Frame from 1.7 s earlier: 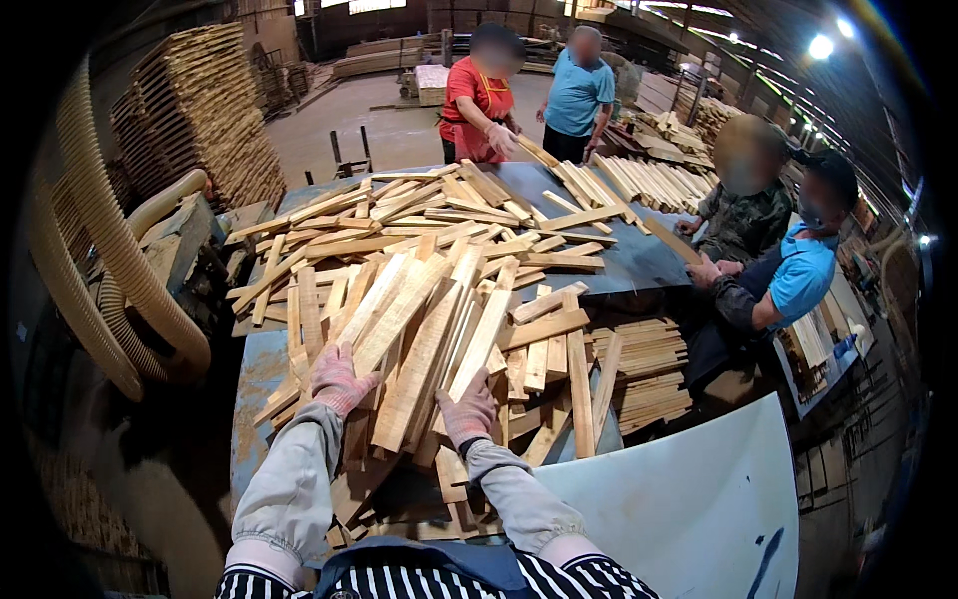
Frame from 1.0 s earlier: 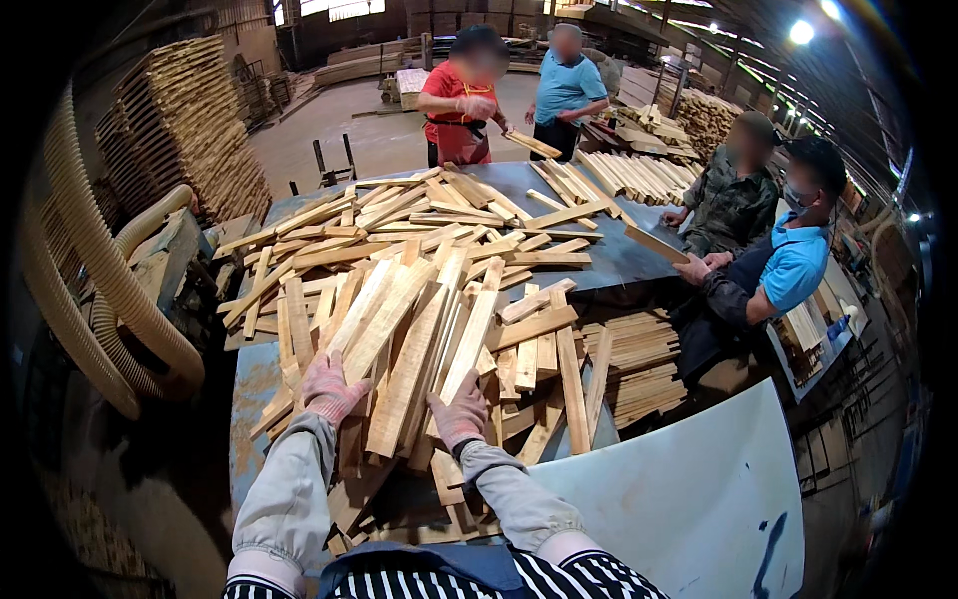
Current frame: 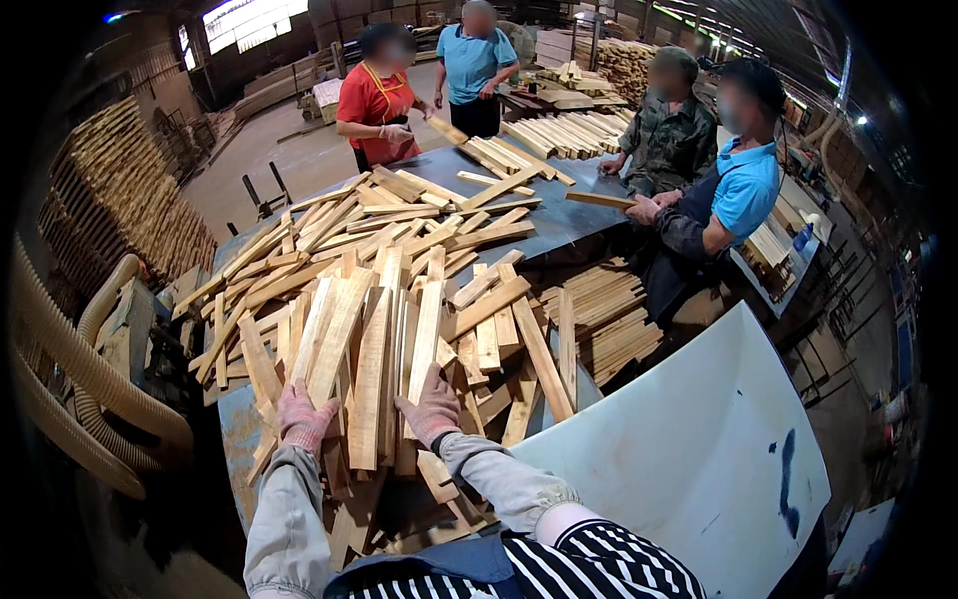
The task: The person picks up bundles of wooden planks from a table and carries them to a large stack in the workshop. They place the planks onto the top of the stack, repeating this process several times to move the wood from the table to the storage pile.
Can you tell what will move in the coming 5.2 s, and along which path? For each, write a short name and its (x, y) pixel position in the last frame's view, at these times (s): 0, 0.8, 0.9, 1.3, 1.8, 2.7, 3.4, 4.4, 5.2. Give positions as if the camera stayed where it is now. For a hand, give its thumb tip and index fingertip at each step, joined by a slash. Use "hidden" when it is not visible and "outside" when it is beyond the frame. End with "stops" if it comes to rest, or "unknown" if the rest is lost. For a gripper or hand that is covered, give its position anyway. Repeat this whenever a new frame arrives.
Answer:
bundle of pale wooden planks: (367, 359) (364, 358) (368, 359) (366, 359) (365, 361) (353, 365) (344, 357) stops
left hand: (335, 407)/(297, 379) (334, 407)/(297, 380) (336, 406)/(299, 380) (337, 407)/(298, 381) (338, 406)/(299, 381) (324, 364)/(326, 370) (266, 393)/(253, 387) (314, 416)/(298, 415) (309, 420)/(295, 419)
right hand: (397, 401)/(440, 364) (397, 401)/(440, 366) (397, 399)/(441, 365) (398, 400)/(441, 364) (399, 401)/(442, 365) (479, 354)/(468, 354) (420, 365)/(432, 336) (371, 388)/(414, 352) (366, 391)/(411, 353)

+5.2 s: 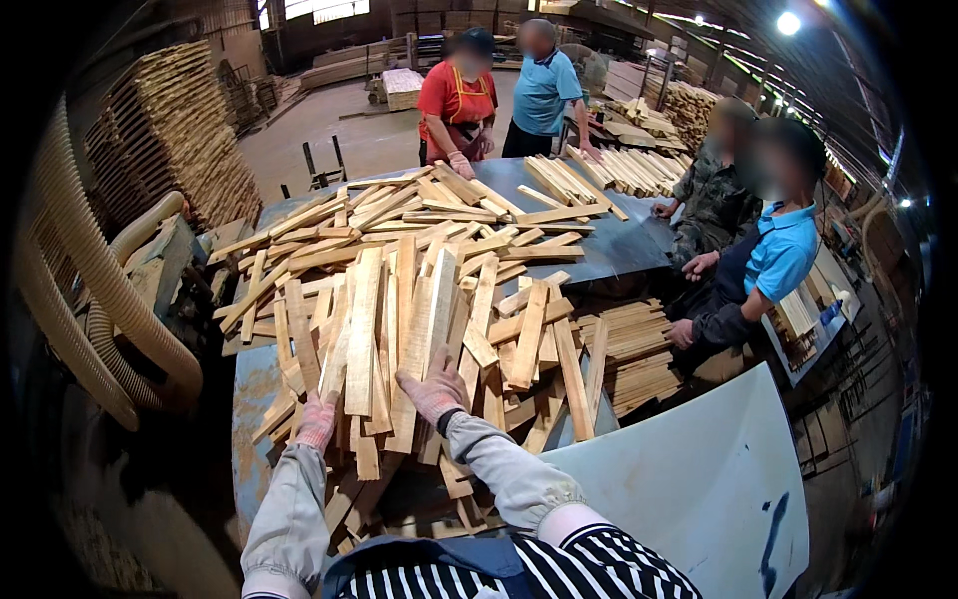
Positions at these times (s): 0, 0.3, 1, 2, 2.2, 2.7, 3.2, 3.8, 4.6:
bundle of pale wooden planks: (383, 341) (380, 342) (387, 351) (420, 341) (432, 341) (432, 361) (436, 398) (421, 418) (418, 429)
left hand: (331, 394)/(316, 390) (331, 394)/(319, 391) (346, 340)/(334, 350) (384, 352)/(376, 347) (414, 347)/(379, 343) (405, 366)/(389, 345) (407, 405)/(423, 403) (363, 437)/(394, 440) (366, 450)/(400, 449)
right hand: (400, 377)/(450, 349) (398, 377)/(448, 348) (425, 349)/(460, 348) (452, 371)/(447, 353) (480, 335)/(458, 349) (483, 355)/(479, 354) (488, 384)/(467, 395) (453, 428)/(442, 428) (467, 445)/(446, 448)

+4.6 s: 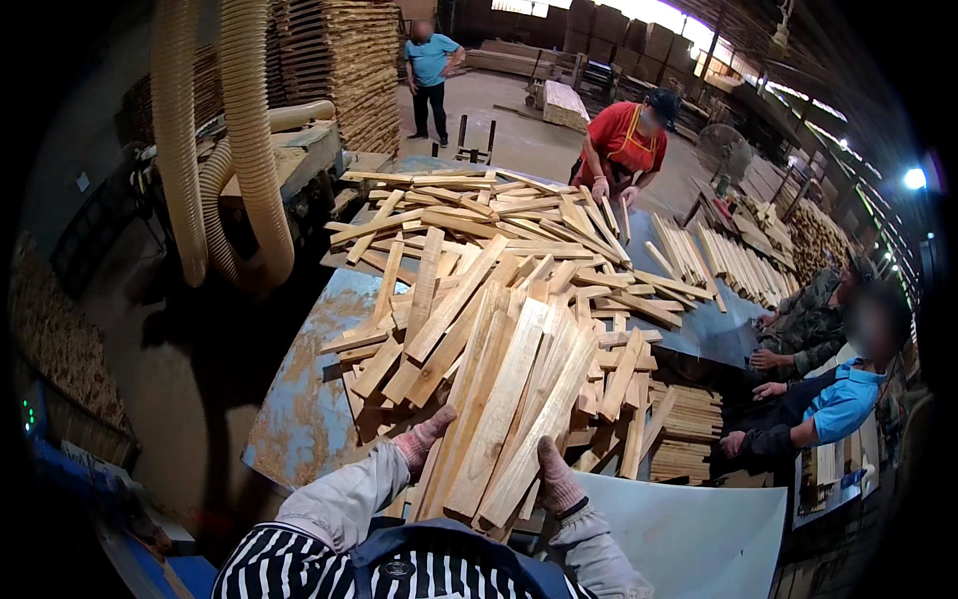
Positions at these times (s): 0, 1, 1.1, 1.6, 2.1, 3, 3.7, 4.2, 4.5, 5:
bundle of pale wooden planks: (506, 407) (470, 433) (467, 429) (451, 407) (364, 398) (194, 372) (141, 360) (108, 319) (96, 302) (47, 254)
left hand: (452, 404)/(475, 419) (418, 422)/(447, 435) (416, 419)/(444, 434) (389, 417)/(408, 420) (304, 438)/(338, 429) (159, 408)/(184, 399) (124, 391)/(145, 388) (99, 347)/(102, 348) (90, 330)/(93, 328) (37, 259)/(43, 257)
right hand: (548, 438)/(517, 436) (520, 445)/(486, 440) (518, 442)/(486, 437) (492, 443)/(481, 422) (404, 442)/(408, 412) (215, 390)/(231, 373) (162, 354)/(167, 377) (119, 308)/(130, 321) (105, 288)/(110, 306) (53, 226)/(51, 244)

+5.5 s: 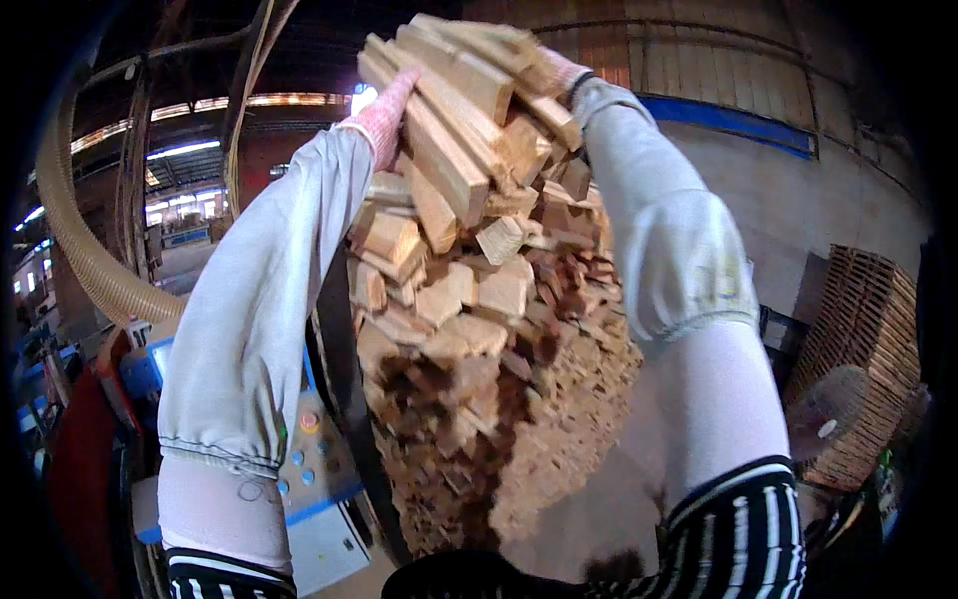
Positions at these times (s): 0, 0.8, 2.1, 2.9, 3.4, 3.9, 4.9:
bundle of pale wooden planks: (457, 112) (439, 140) (372, 173) hidden hidden hidden hidden
left hand: (419, 72)/(421, 102) (428, 113)/(411, 130) (349, 173)/(355, 182) (306, 455)/(298, 435) outside unknown
right hand: (527, 19)/(491, 52) (501, 153)/(510, 152) (382, 187)/(394, 171) outside outside unknown

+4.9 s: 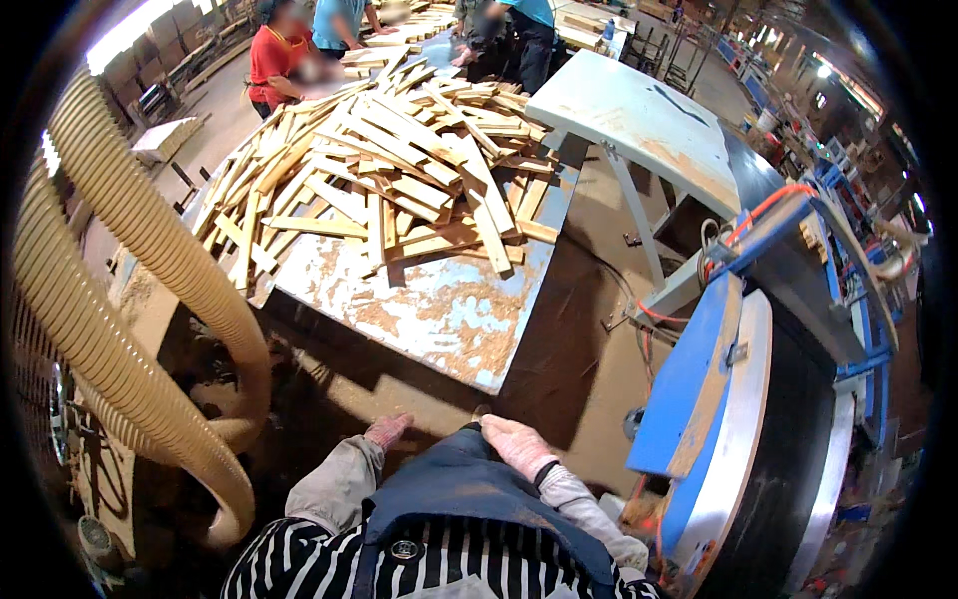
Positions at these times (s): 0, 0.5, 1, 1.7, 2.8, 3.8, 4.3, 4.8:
bundle of pale wooden planks: (407, 150) (407, 150) (407, 150) (407, 150) (389, 147) (380, 179) stops
thin wooden strip: hidden (455, 116) (455, 116) (449, 111) (431, 61) hidden hidden hidden
left hand: (409, 420)/(406, 418) (468, 334)/(469, 331) (500, 255)/(455, 251) (506, 221)/(474, 220) (470, 148)/(450, 159) (416, 175)/(386, 193) (402, 203)/(381, 206) (407, 186)/(379, 206)
right hand: (484, 429)/(485, 420) (554, 310)/(551, 313) (497, 174)/(496, 157) (468, 151)/(468, 142) (445, 75)/(440, 76) (436, 119)/(435, 107) (456, 105)/(462, 93) (436, 107)/(436, 107)

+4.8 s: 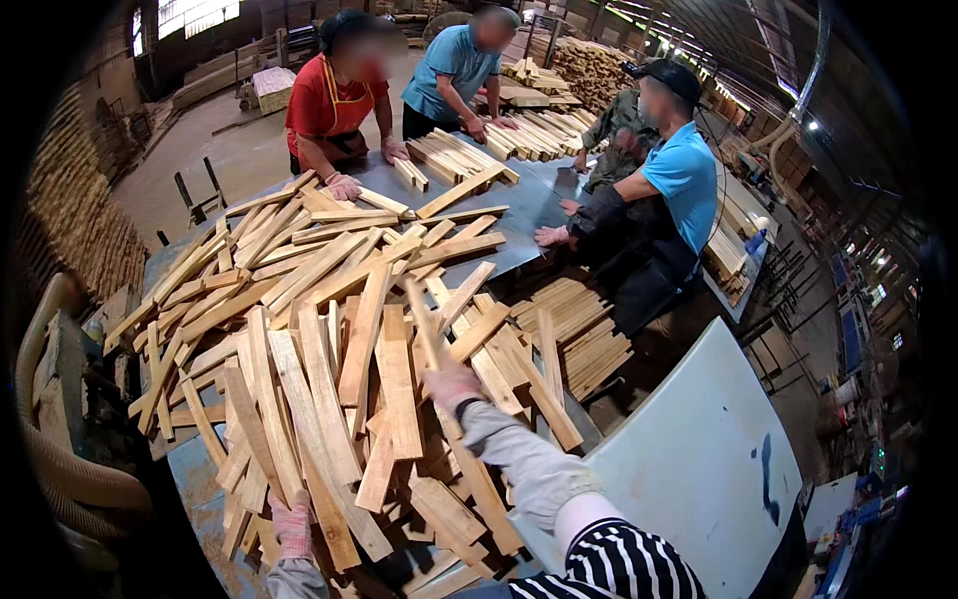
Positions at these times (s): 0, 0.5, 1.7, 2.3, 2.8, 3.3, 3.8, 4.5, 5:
bundle of pale wooden planks: (317, 404) (341, 398) (344, 397) (346, 398) (356, 391) (344, 389) (357, 405) (363, 418) (366, 457)
left hand: (304, 492)/(272, 482) (309, 412)/(278, 392) (277, 410)/(277, 410) (280, 400)/(265, 392) (308, 387)/(281, 379) (315, 436)/(292, 402) (316, 444)/(289, 410) (335, 459)/(299, 433) (291, 467)/(283, 469)
right hand: (428, 376)/(442, 357) (382, 379)/(410, 363) (400, 331)/(409, 310) (409, 371)/(437, 353) (417, 363)/(429, 369) (398, 366)/(398, 373) (401, 309)/(410, 340) (385, 389)/(396, 368) (401, 437)/(416, 409)

